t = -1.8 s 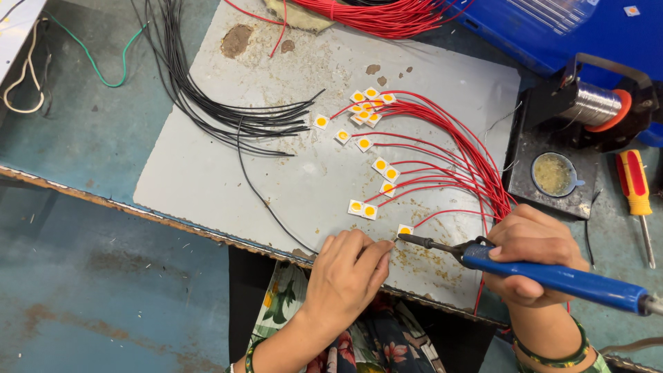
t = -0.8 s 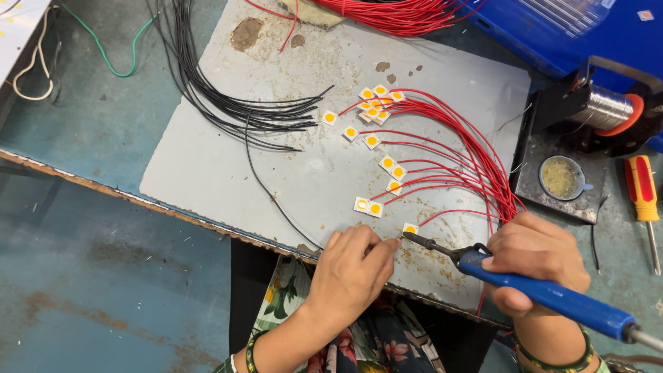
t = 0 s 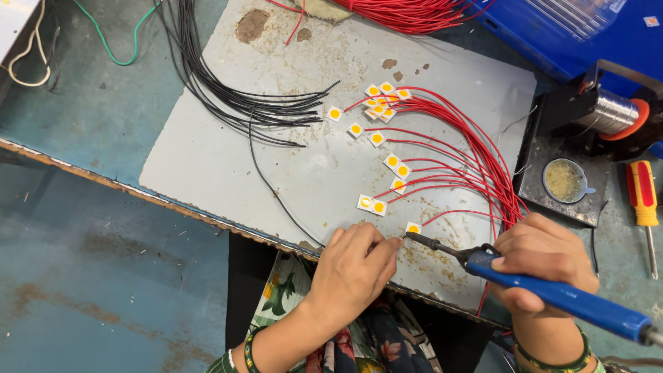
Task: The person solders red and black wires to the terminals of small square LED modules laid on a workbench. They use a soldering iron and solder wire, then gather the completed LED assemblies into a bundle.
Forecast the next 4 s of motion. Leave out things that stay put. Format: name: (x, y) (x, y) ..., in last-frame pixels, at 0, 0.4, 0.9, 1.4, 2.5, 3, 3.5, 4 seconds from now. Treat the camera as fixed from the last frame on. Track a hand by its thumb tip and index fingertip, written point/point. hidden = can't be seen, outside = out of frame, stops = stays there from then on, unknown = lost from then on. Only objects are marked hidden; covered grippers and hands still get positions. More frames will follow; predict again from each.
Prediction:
blue soldering iron: (537, 285) (527, 289) (544, 286) (550, 277) (548, 246) (566, 233) hidden hidden
single black wire: (296, 223) (298, 224) (296, 223) (292, 226) (282, 211) stops
single black wire: hidden hidden hidden hidden (243, 208) (244, 178) (280, 181) (273, 183)
square LED module with red wire: (366, 203) (366, 203) (366, 203) (366, 203) (365, 201) (366, 179) stops
left hand: (393, 257)/(398, 241) (393, 257)/(398, 241) (391, 257)/(398, 241) (388, 255)/(387, 235) (359, 218)/(351, 211) (360, 206)/(361, 194) (382, 200)/(384, 190) (381, 211)/(387, 197)
right hand: (519, 300)/(513, 250) (509, 300)/(502, 254) (558, 318)/(538, 260) (573, 298)/(562, 252) (568, 270)/(563, 230) (630, 251)/(601, 224) unknown

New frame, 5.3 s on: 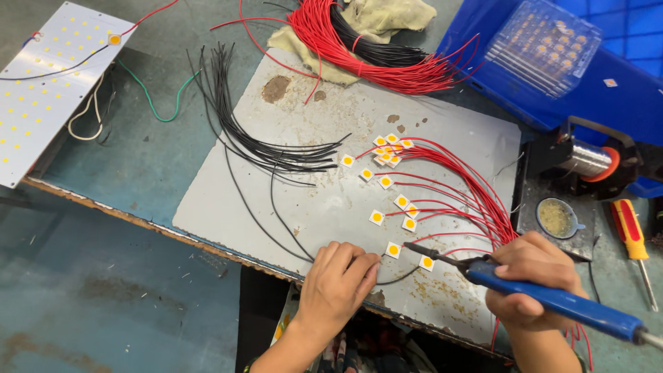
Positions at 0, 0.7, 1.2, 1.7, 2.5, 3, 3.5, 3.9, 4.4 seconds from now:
blue soldering iron: (530, 291) (516, 291) (508, 289) (508, 290) (491, 292) (490, 295) (519, 292) (542, 274) (523, 291)
right hand: (529, 303)/(531, 263) (505, 305)/(501, 263) (494, 300)/(491, 264) (497, 304)/(496, 265) (464, 294)/(469, 268) (469, 309)/(474, 270) (526, 308)/(524, 265) (579, 291)/(567, 263) (527, 310)/(522, 267)

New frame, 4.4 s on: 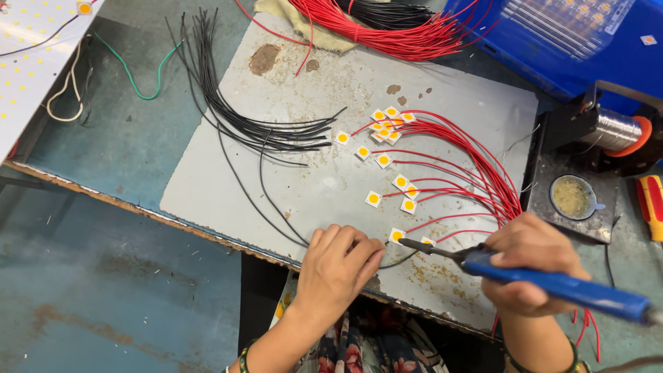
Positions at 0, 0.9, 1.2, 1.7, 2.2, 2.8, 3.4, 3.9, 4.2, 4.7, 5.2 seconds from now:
blue soldering iron: (528, 277) (487, 281) (485, 279) (519, 278) (513, 279) (575, 236) (462, 190) outside outside (638, 118) hidden
single black wire: (271, 224) (276, 222) (278, 221) (279, 222) (278, 221) (268, 220) (242, 195) (249, 189) (251, 187) (348, 204) hidden
left hand: (380, 256)/(378, 246) (382, 254)/(379, 249) (383, 250)/(379, 246) (383, 250)/(378, 247) (384, 251)/(379, 247) (388, 262)/(387, 253) (354, 248)/(352, 238) (358, 233)/(359, 224) (360, 227)/(359, 217) (351, 207)/(354, 198) (338, 248)/(327, 227)
right hand: (531, 297)/(530, 251) (458, 290)/(467, 257) (455, 282)/(463, 253) (506, 281)/(506, 251) (503, 277)/(504, 250) (647, 258)/(587, 232) (441, 207)/(463, 182) (653, 227)/(660, 221) outside (625, 117)/(656, 108) (403, 296)/(403, 289)

